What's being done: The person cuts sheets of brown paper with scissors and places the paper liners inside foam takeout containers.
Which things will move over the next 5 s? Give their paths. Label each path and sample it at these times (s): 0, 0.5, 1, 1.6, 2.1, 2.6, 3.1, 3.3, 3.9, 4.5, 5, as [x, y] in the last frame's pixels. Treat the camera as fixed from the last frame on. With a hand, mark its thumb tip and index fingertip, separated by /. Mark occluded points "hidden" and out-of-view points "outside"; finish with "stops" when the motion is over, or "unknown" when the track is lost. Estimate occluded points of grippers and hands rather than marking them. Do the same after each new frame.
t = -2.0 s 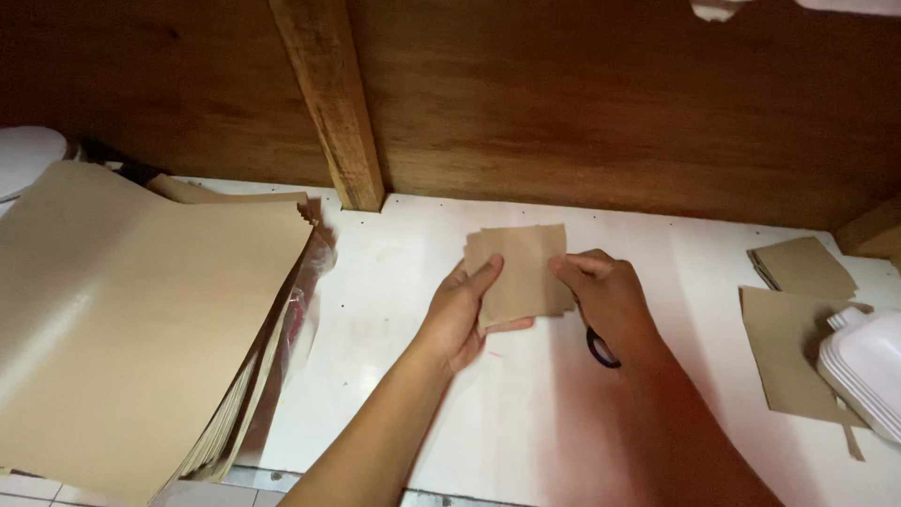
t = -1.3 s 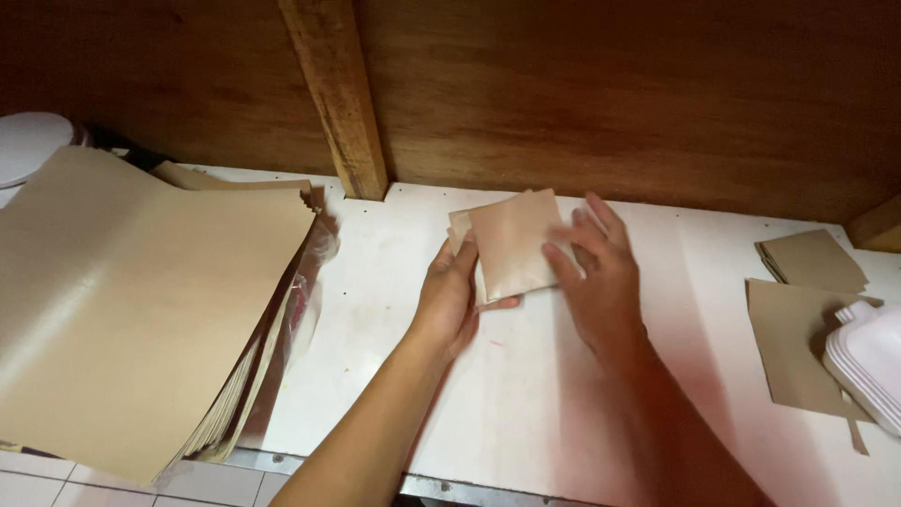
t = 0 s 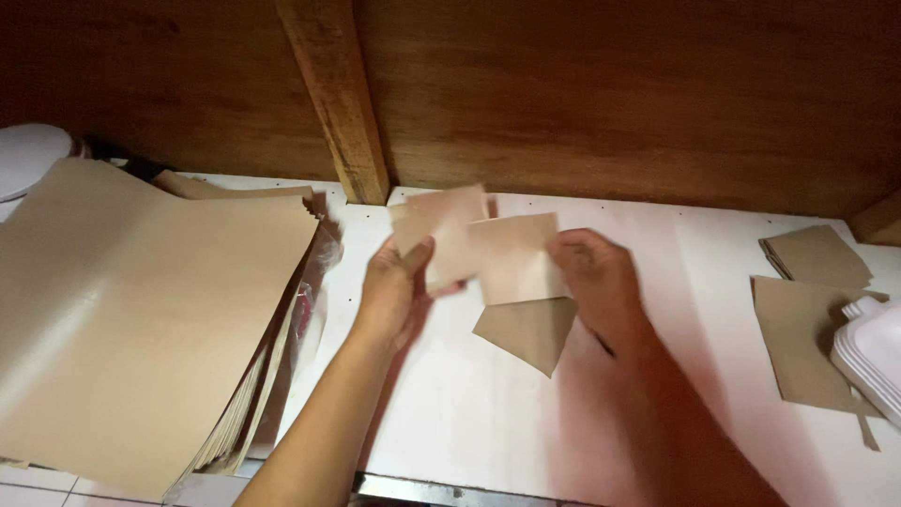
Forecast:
bunch of folded brown paper squares: [439, 237] [427, 230] [481, 256] [450, 245] [460, 254] [469, 266] [437, 259] [438, 250] stops
left hand: [430, 237]/[435, 224] [414, 233]/[415, 220] [475, 253]/[475, 241] [442, 239]/[441, 225] [433, 249]/[416, 225] [465, 261]/[436, 216] [467, 312]/[460, 266] [465, 295]/[455, 268] [484, 275]/[489, 273] [465, 246]/[464, 237] [452, 280]/[451, 264]
right hand: [555, 252]/[552, 242] [518, 332]/[506, 297] [514, 262]/[530, 257] [533, 253]/[541, 230] [513, 270]/[519, 270] [528, 258]/[519, 262] [548, 325]/[547, 337] [552, 337]/[541, 336] [527, 282]/[547, 219] [589, 245]/[583, 237] [502, 340]/[503, 333]

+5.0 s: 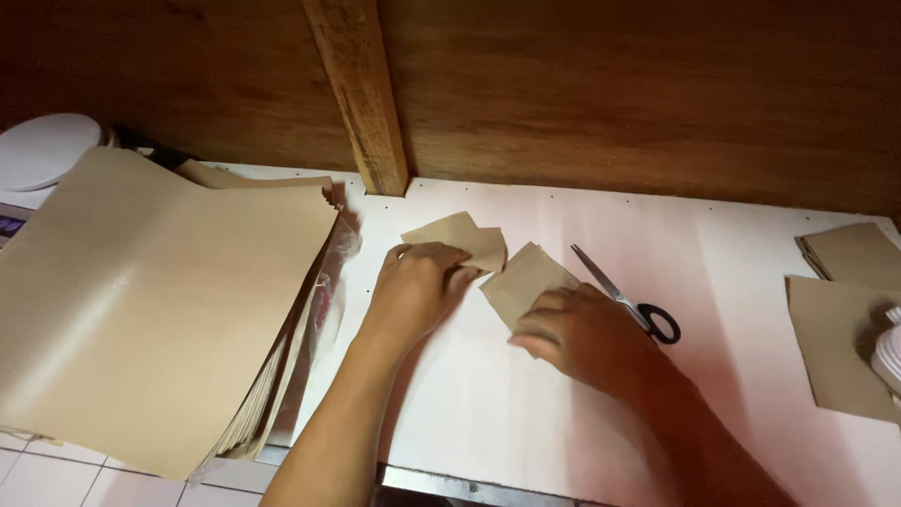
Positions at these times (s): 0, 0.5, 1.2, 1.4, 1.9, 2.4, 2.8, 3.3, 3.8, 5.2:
black-handled scissors: [631, 304] [631, 304] [631, 304] [631, 304] [631, 304] [631, 304] [631, 304] [631, 304] [631, 304] [633, 324]
bunch of folded brown paper squares: [450, 245] [450, 245] [450, 245] [450, 245] [450, 245] [450, 245] [450, 245] [465, 234] [478, 216] [486, 272]
left hand: [470, 275]/[468, 259] [518, 281]/[517, 264] [460, 282]/[449, 246] [468, 291]/[456, 253] [462, 262]/[459, 261] [464, 249]/[468, 249] [463, 272]/[463, 268] [461, 265]/[456, 267] [452, 225]/[449, 219] [460, 237]/[457, 227]
right hand: [519, 337]/[521, 330] [572, 265]/[570, 252] [535, 331]/[536, 317] [542, 324]/[538, 320] [545, 284]/[542, 262] [585, 250]/[575, 235] [534, 283]/[533, 262] [514, 276]/[515, 238] [496, 241]/[534, 189] [644, 352]/[654, 317]

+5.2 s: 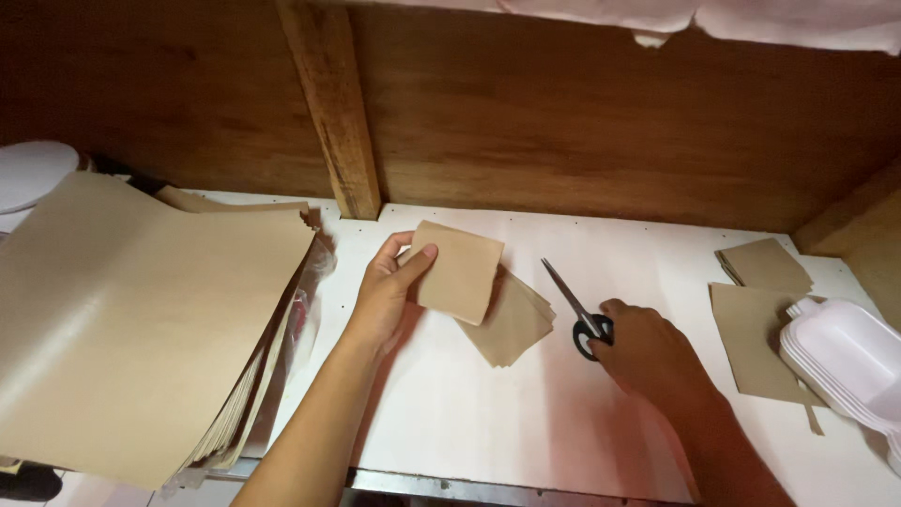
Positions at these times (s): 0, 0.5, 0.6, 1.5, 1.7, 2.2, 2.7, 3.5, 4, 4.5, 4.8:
black-handled scissors: [581, 314] [581, 335] [571, 340] [543, 318] [536, 320] [522, 318] [504, 294] [624, 300] stops
bunch of folded brown paper squares: [456, 272] [453, 275] [451, 276] [465, 292] [462, 297] [465, 304] [474, 326] [507, 316] hidden hidden hidden
left hand: [432, 247]/[429, 239] [417, 244]/[414, 253] [417, 243]/[413, 253] [445, 259]/[454, 258] [443, 259]/[453, 264] [455, 269]/[460, 268] [476, 292]/[476, 291] [494, 286]/[477, 287] [471, 301]/[453, 298] [478, 314]/[454, 283] [480, 328]/[469, 295]
right hand: [597, 347]/[604, 318] [618, 362]/[560, 350] [615, 362]/[557, 364] [575, 324]/[532, 341] [570, 333]/[533, 344] [536, 317]/[525, 319] [519, 299]/[526, 314] [555, 319]/[553, 294] [594, 262]/[590, 260] [538, 289]/[522, 273] [508, 313]/[513, 284]

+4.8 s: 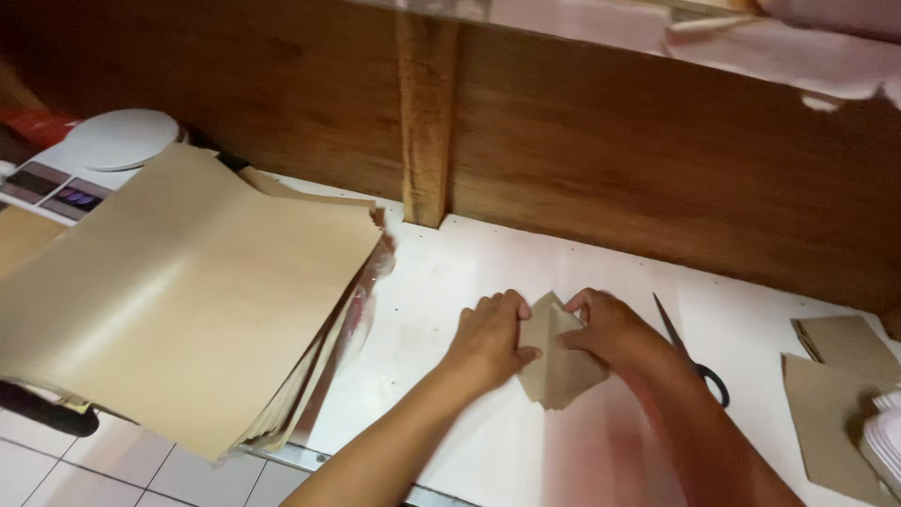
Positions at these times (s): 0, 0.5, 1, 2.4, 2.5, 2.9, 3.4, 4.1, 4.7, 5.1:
black-handled scissors: [688, 361] [688, 361] [688, 361] [688, 361] [688, 361] [688, 361] [688, 361] [694, 368] [729, 315] [740, 305]
stack of brown paper squares: [559, 351] [535, 350] [388, 275] [422, 267] stops
stack of white foam containers: [886, 439] [886, 439] [886, 439] [886, 439] [886, 439] outside outside outside outside outside
left hand: [532, 357]/[525, 321] [515, 338]/[515, 310] [474, 262]/[469, 256] [675, 370]/[674, 342] [776, 405]/[782, 373] [900, 439]/outside outside/[899, 393] [678, 348]/[687, 363] [711, 316]/[711, 310] [871, 369]/[849, 356]
right hand: [560, 346]/[567, 316] [544, 332]/[551, 326] [464, 233]/[464, 223] [772, 385]/[771, 360] [860, 430]/[866, 403] outside outside outside [810, 400]/[803, 374] outside

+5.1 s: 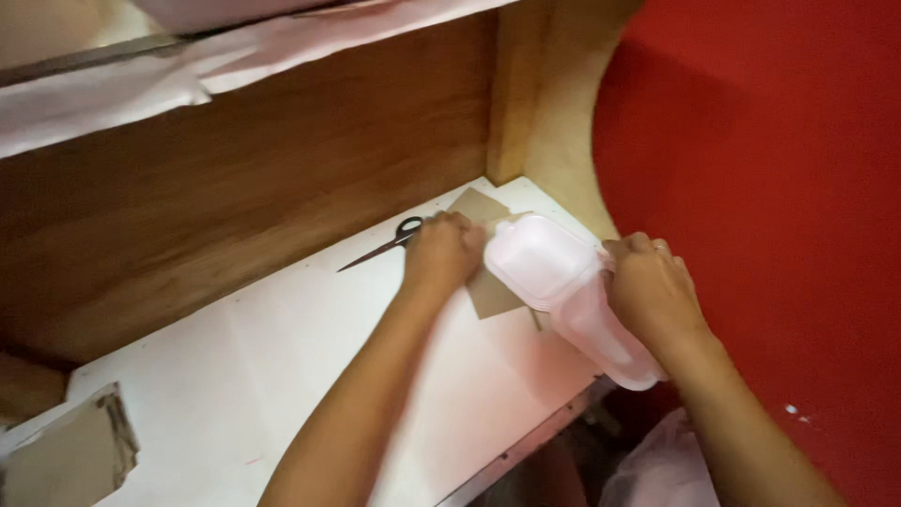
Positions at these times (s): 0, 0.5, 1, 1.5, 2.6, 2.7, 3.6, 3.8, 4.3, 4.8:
white foam takeout container: [570, 289] [589, 286] [566, 250] [272, 427] [265, 444] stops
square brown paper liner: hidden hidden hidden hidden [2, 483] [7, 479] [99, 392] [247, 405] [298, 421] [326, 421]
left hand: [478, 233]/[467, 231] [505, 251]/[492, 250] [461, 238]/[453, 244] [167, 451]/[162, 410] [99, 479]/[95, 467] [104, 492]/[93, 467] [137, 422]/[150, 405] [244, 444]/[257, 439] [302, 466]/[305, 462] [325, 450]/[320, 403]
right hand: [607, 278]/[612, 261] [631, 272]/[632, 265] [612, 210]/[604, 200] [282, 369]/[267, 365] [106, 441]/[89, 456] [121, 434]/[108, 448] [227, 333]/[194, 341] [356, 371]/[317, 393] [368, 416]/[359, 416] [360, 425]/[340, 400]

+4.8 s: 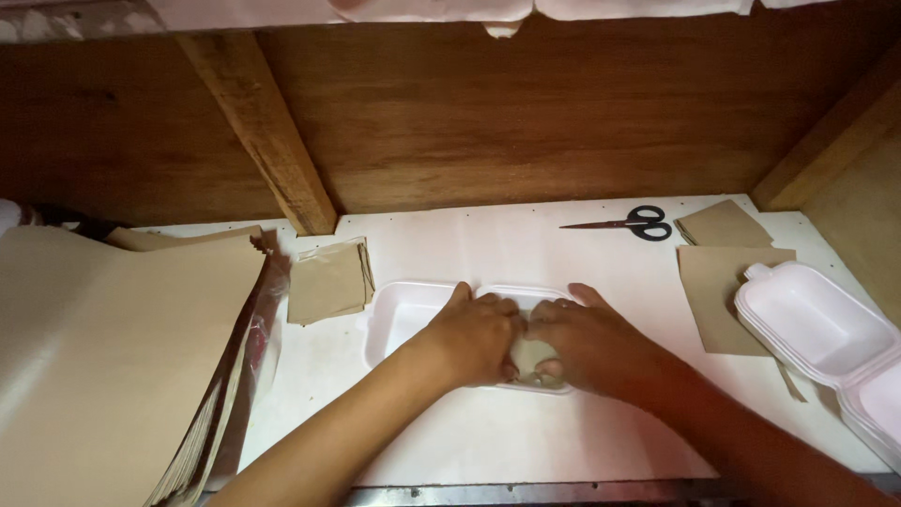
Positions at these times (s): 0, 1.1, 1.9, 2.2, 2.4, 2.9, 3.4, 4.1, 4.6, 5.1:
white foam takeout container: [839, 359] [888, 373] [699, 291] [498, 326] [479, 337] stops
square brown paper liner: hidden hidden hidden hidden hidden hidden [319, 282] [361, 243] [514, 333] [530, 352]
left hand: [512, 375]/[515, 334] [810, 372]/[829, 367] [668, 332]/[696, 311] [482, 376]/[493, 347] [457, 387]/[470, 356] [459, 373]/[466, 347] [312, 318]/[322, 314] [353, 272]/[368, 254] [484, 361]/[484, 361] [509, 368]/[498, 370]
right hand: [543, 371]/[530, 341] outside [783, 269]/[766, 240] [557, 284]/[538, 263] [535, 300]/[517, 284] [528, 318]/[496, 286] [350, 289]/[341, 296] [398, 246]/[386, 247] [546, 364]/[534, 365] [541, 374]/[549, 378]

